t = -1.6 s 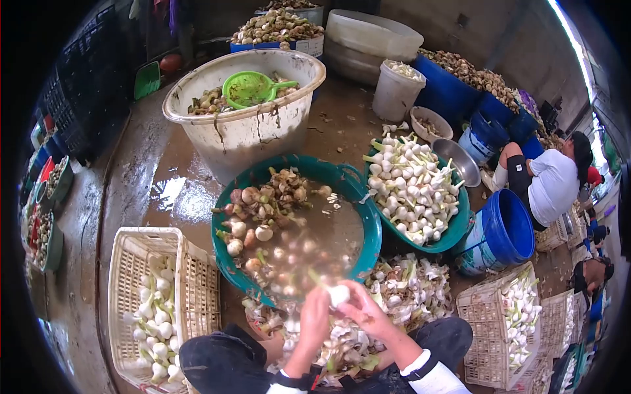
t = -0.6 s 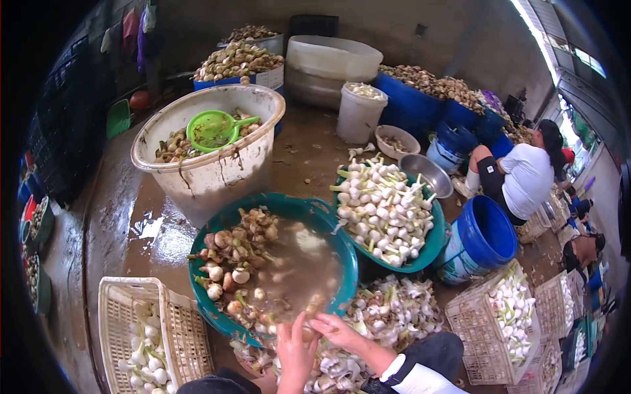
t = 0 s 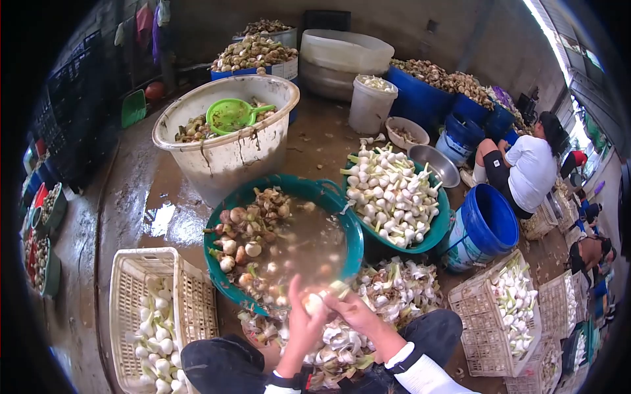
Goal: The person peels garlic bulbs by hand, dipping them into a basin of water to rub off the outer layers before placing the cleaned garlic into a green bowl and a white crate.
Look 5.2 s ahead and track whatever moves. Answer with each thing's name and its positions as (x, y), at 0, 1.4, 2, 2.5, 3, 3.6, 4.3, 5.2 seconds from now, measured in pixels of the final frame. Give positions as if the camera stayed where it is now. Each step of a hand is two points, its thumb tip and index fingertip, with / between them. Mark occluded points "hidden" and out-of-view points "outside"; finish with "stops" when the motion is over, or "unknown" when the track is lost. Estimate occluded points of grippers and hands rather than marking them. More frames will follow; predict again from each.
garlic bulb: (314, 303) (298, 296) (138, 324) hidden hidden hidden hidden hidden
garlic bulb: hidden hidden (324, 251) (307, 278) (310, 298) (306, 297) (297, 298) hidden
left hand: (315, 301)/(296, 276) (284, 289)/(292, 287) (267, 283)/(274, 280) (317, 288)/(301, 265) (312, 299)/(304, 273) (303, 288)/(306, 289) (282, 290)/(294, 285) (305, 285)/(290, 263)
right hand: (329, 296)/(319, 290) (347, 313)/(349, 303) (331, 256)/(327, 255) (312, 273)/(305, 264) (333, 283)/(322, 276) (326, 294)/(318, 290) (334, 321)/(339, 314) (303, 270)/(293, 268)

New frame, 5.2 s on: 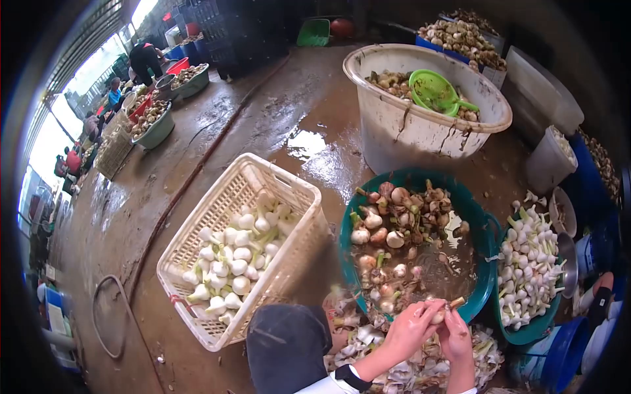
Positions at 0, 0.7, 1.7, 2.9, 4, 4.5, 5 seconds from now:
garlic bulb: (438, 314) (442, 350) (442, 355) (442, 348) (467, 340) hidden hidden
left hand: (436, 327)/(444, 299) (439, 362)/(454, 331) (444, 351)/(449, 347) (437, 339)/(442, 339) (453, 354)/(465, 329) (435, 325)/(439, 312) (441, 353)/(453, 333)
right hand: (447, 312)/(438, 303) (460, 353)/(460, 336) (472, 347)/(466, 345) (454, 357)/(459, 352) (483, 339)/(476, 331) (437, 273)/(440, 266) (449, 339)/(445, 336)

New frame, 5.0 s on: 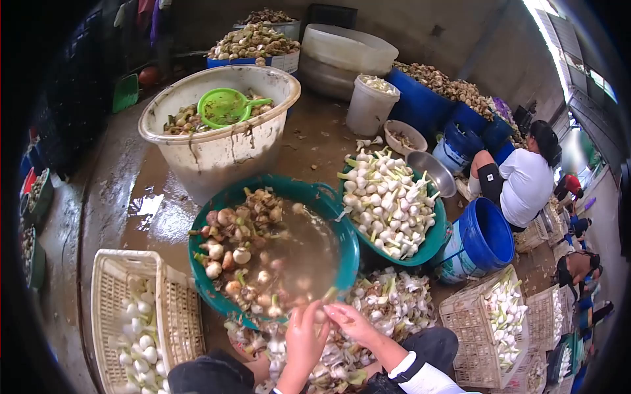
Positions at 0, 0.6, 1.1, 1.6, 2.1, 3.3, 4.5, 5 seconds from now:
garlic bulb: (319, 312) (311, 327) (304, 318) (301, 317) (374, 225) hidden hidden hidden
garlic bulb: hidden hidden hidden hidden hidden (326, 329) (301, 323) (306, 321)
left hand: (325, 323)/(317, 303) (313, 327)/(308, 302) (305, 315)/(304, 310) (288, 315)/(296, 306) (290, 307)/(288, 296) (334, 340)/(327, 310) (287, 313)/(297, 309) (291, 311)/(306, 306)
right hand: (323, 309)/(321, 307) (324, 324)/(314, 318) (327, 321)/(321, 309) (388, 300)/(385, 315) (370, 237)/(384, 215) (339, 322)/(335, 319) (354, 304)/(344, 309) (309, 332)/(306, 310)

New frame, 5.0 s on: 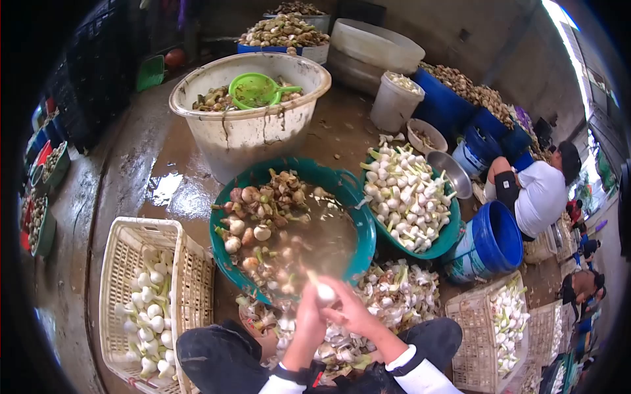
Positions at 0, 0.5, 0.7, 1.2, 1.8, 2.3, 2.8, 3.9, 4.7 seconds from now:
garlic bulb: hidden hidden hidden (334, 286) (342, 293) (323, 293) (328, 299) (339, 298) (325, 290)
left hand: (311, 283)/(325, 280) (320, 284)/(319, 275) (311, 280)/(311, 271) (340, 295)/(330, 276) (343, 299)/(341, 277) (328, 290)/(329, 279) (334, 302)/(336, 290) (321, 287)/(330, 286) (312, 283)/(316, 275)
right hand: (327, 304)/(326, 282) (301, 235)/(301, 230) (308, 253)/(312, 250) (339, 283)/(340, 287) (354, 288)/(344, 281) (346, 293)/(338, 287) (368, 275)/(361, 288) (364, 307)/(357, 304) (351, 317)/(353, 296)

